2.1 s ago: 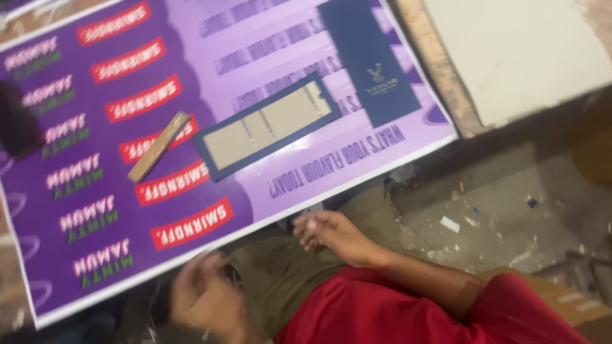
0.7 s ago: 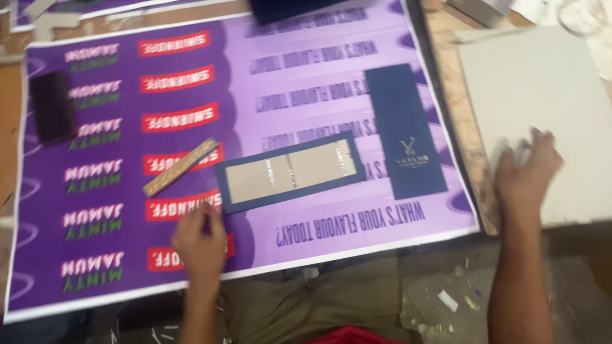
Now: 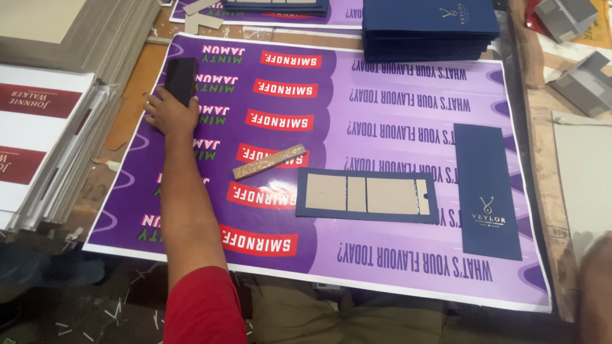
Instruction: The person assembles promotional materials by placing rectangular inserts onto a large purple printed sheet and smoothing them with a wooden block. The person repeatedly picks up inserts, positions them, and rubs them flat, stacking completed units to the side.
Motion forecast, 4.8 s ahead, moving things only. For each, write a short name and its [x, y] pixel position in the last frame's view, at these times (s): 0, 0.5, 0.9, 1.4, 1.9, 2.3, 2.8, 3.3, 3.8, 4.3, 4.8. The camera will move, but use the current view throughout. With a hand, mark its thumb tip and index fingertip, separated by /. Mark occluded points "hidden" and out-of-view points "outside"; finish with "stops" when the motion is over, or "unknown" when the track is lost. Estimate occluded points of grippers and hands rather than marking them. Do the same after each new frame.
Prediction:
black smartphone: [179, 86] [201, 82] [491, 252] outside outside outside outside hidden hidden hidden hidden
large grey cardboard sheet: [588, 182] [588, 182] [588, 182] [588, 182] [588, 182] outside outside outside stops
left hand: [205, 92]/[148, 74] [212, 93]/[217, 107] [413, 268]/[403, 207] [384, 240]/[383, 210] [382, 238]/[382, 213] [380, 238]/[380, 214] [379, 237]/[378, 212] [392, 239]/[387, 217] [352, 301]/[363, 271] [315, 302]/[344, 240] [302, 199]/[277, 176]

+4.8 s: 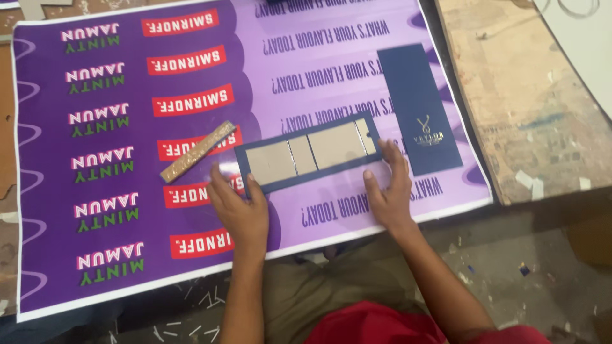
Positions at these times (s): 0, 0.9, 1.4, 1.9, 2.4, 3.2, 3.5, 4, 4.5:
flat wooden smoothing stick: [197, 152] [197, 152] [197, 152] [197, 152] [197, 152] [239, 137] [242, 150] [252, 192] [216, 180]
navy cover with grey board inserts: [309, 155] [309, 155] [309, 155] [309, 155] [309, 155] [341, 158] [324, 172] stops
left hand: [251, 179]/[216, 164] [253, 194]/[232, 182] [243, 189]/[222, 175] [279, 217]/[277, 192] [341, 232]/[341, 213] [252, 131]/[252, 123] [258, 143]/[258, 130] [256, 166]/[243, 156] [374, 280]/[347, 215]
right hand: [369, 171]/[390, 141] [348, 209]/[354, 187] [367, 171]/[399, 143] [364, 205]/[366, 167] [371, 177]/[378, 126] [351, 222]/[356, 198] [345, 223]/[341, 180] [365, 225]/[309, 205] [321, 286]/[279, 246]

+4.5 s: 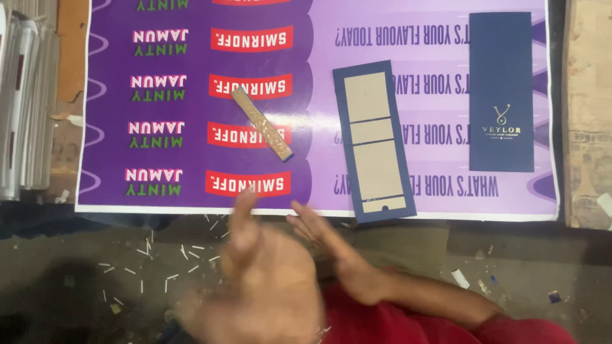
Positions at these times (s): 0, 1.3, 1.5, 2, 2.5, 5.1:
flat wooden smoothing stick: [262, 123] [301, 85] [306, 123] [312, 223] [315, 191] hidden
left hand: [399, 264]/[389, 192] [320, 81]/[327, 63] [330, 125]/[335, 113] [327, 225]/[337, 206] [324, 193]/[315, 178] [336, 195]/[324, 187]
right hand: [343, 254]/[309, 205] [358, 97]/[350, 66] [359, 98]/[351, 68] [358, 96]/[349, 67] [370, 106]/[378, 68] outside

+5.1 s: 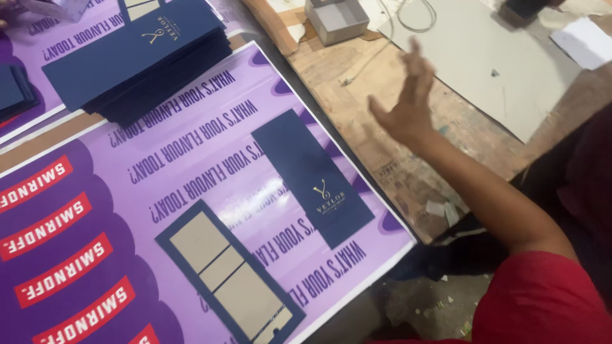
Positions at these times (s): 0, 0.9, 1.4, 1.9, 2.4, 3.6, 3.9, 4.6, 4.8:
flat wooden smoothing stick: hidden outside [131, 277] [169, 315] outside [262, 284] [238, 287] [116, 293] [116, 294]
navy cover with grey board inserts: [230, 277] [230, 277] [230, 274] [230, 271] [231, 273] [206, 282] stops
left hand: [260, 324]/[245, 324] [266, 337]/[233, 325] [145, 257]/[148, 236] [194, 299]/[196, 276] outside/[244, 325] [266, 271]/[267, 252] [244, 268]/[244, 246] [109, 278]/[95, 267] [112, 274]/[100, 265]
right hand: [371, 96]/[403, 48] [317, 183]/[319, 158] [221, 258]/[206, 223] [221, 256]/[209, 221] [220, 255]/[206, 225] [293, 291]/[283, 268] [290, 292]/[281, 267] [288, 290]/[280, 264] [287, 308]/[283, 267]

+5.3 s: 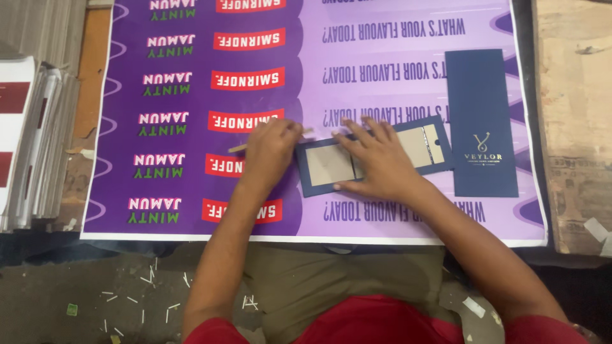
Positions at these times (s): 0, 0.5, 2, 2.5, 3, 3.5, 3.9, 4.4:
flat wooden smoothing stick: [271, 140] [271, 193] [258, 156] [267, 188] [265, 153] [263, 142] [246, 201] [245, 201]
navy cover with grey board inserts: [375, 156] [376, 156] [373, 146] [374, 148] [373, 148] [370, 152] [372, 173] hidden
left hand: [295, 136]/[299, 129] [302, 196]/[308, 181] [283, 148]/[289, 133] [293, 190]/[304, 177] [292, 152]/[302, 142] [290, 141]/[297, 132] [273, 197]/[280, 185] [272, 195]/[280, 182]
right hand: [339, 189]/[338, 136] [329, 187]/[332, 136] [321, 191]/[311, 123] [317, 187]/[313, 126] [315, 188]/[313, 126] [314, 185]/[316, 118] [310, 182]/[303, 117] unknown

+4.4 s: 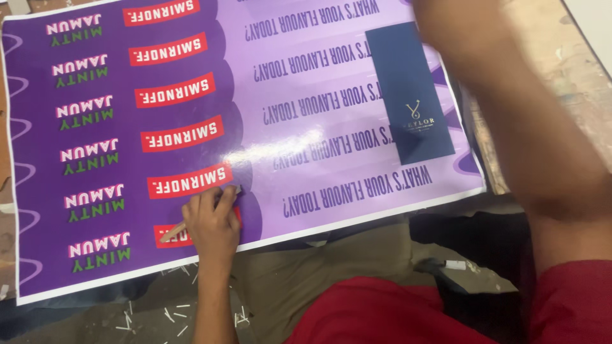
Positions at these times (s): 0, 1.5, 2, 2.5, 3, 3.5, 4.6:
flat wooden smoothing stick: [199, 216] [199, 218] [202, 188] [199, 191] [203, 184] [215, 160] [213, 170]
left hand: [227, 203]/[233, 188] [227, 203]/[229, 186] [226, 157]/[222, 150] [223, 159]/[219, 152] [222, 163]/[220, 153] [219, 152]/[220, 151] [217, 157]/[217, 157]

